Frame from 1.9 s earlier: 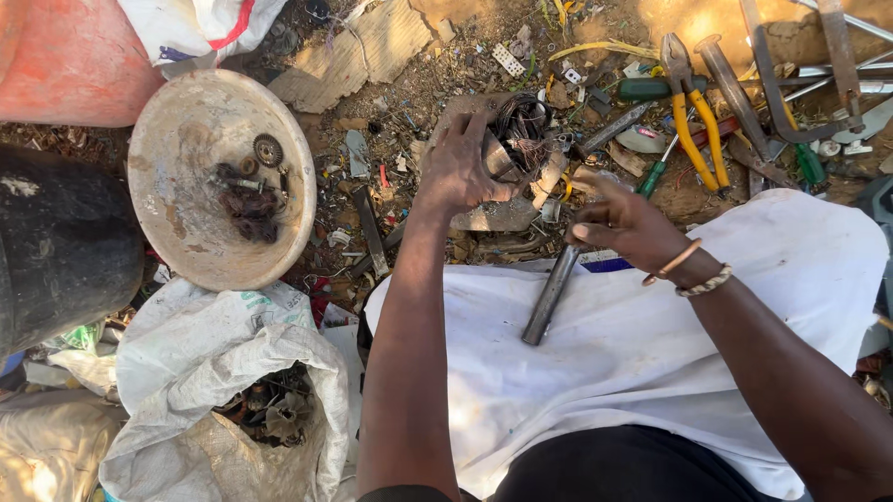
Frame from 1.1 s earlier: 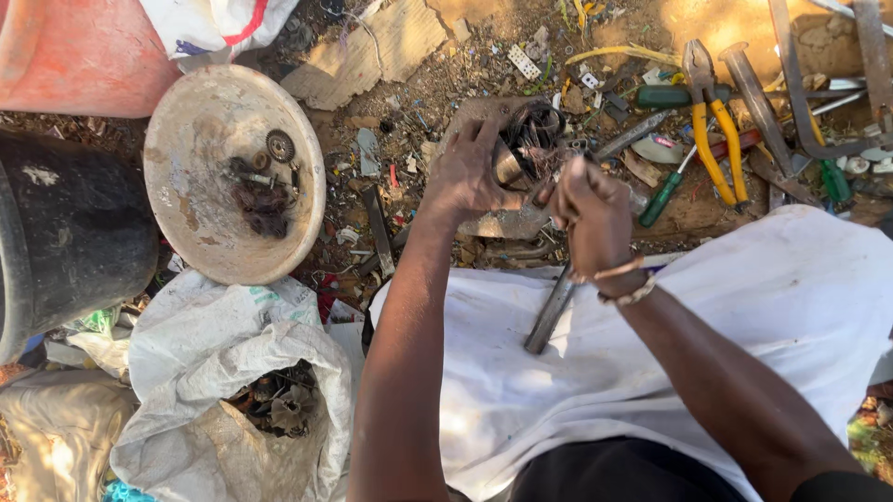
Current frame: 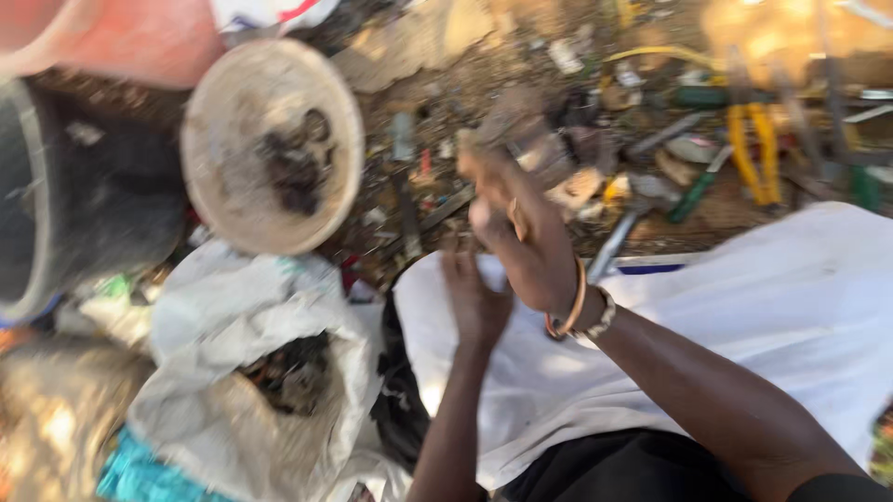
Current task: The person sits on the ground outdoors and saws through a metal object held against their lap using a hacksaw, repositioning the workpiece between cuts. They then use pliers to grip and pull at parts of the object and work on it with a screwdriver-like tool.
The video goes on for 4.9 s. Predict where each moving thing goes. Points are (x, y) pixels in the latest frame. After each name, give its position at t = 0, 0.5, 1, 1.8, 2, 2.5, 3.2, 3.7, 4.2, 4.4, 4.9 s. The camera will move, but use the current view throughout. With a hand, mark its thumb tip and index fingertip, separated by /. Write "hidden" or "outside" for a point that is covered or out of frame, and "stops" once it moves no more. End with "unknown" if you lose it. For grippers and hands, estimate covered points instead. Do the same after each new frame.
motor stator with copper windings: (547, 146) (584, 128) (580, 128) (570, 128) (560, 134) (559, 127) (551, 134) (551, 136) (555, 132) (558, 134) (565, 132)
rusty metal hacksaw: hidden (876, 39) (868, 25) (673, 116) (605, 133) (588, 148) (575, 119) (545, 101) (541, 119) (589, 144) (775, 69)
left hand: (520, 269)/(474, 227) (570, 187)/(538, 99) (577, 177)/(529, 100) (509, 117)/(516, 134) (511, 116)/(514, 127) (521, 121)/(521, 118) (535, 124)/(531, 128) (547, 125)/(532, 132) (534, 122)/(524, 122) (530, 120)/(520, 118) (529, 132)/(521, 127)
right hand: (488, 216)/(480, 185) (888, 83)/outside (821, 123)/(844, 120) (765, 210)/(731, 201) (697, 230)/(672, 218) (693, 252)/(673, 233) (657, 193)/(636, 191) (638, 180)/(634, 197) (620, 196)/(621, 196) (669, 198)/(645, 189) (773, 161)/(796, 146)

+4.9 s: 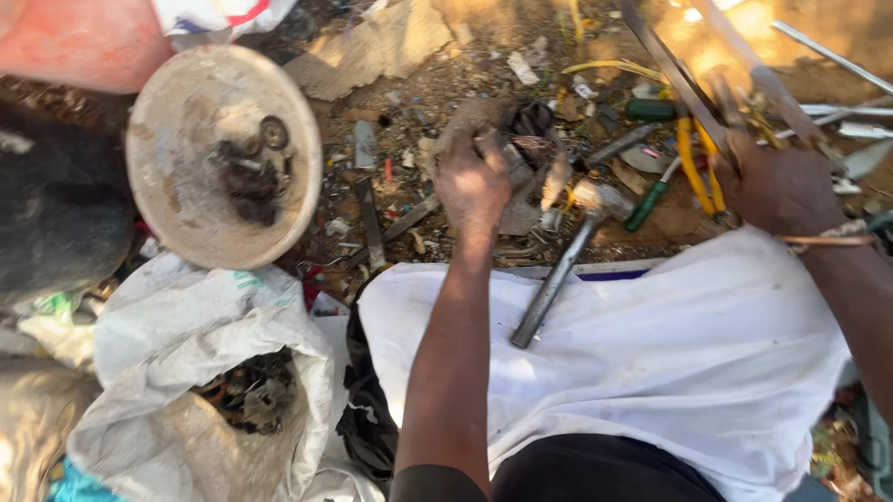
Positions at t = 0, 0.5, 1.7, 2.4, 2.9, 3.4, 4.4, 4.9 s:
rusty metal hacksaw: (714, 81) (716, 108) stops
right hand: (716, 167)/(736, 152) (530, 163)/(542, 116) (540, 176)/(543, 136) (560, 173)/(562, 150) (566, 216)/(563, 210) (576, 107)/(575, 98) (614, 124)/(623, 127) (588, 139)/(602, 137)

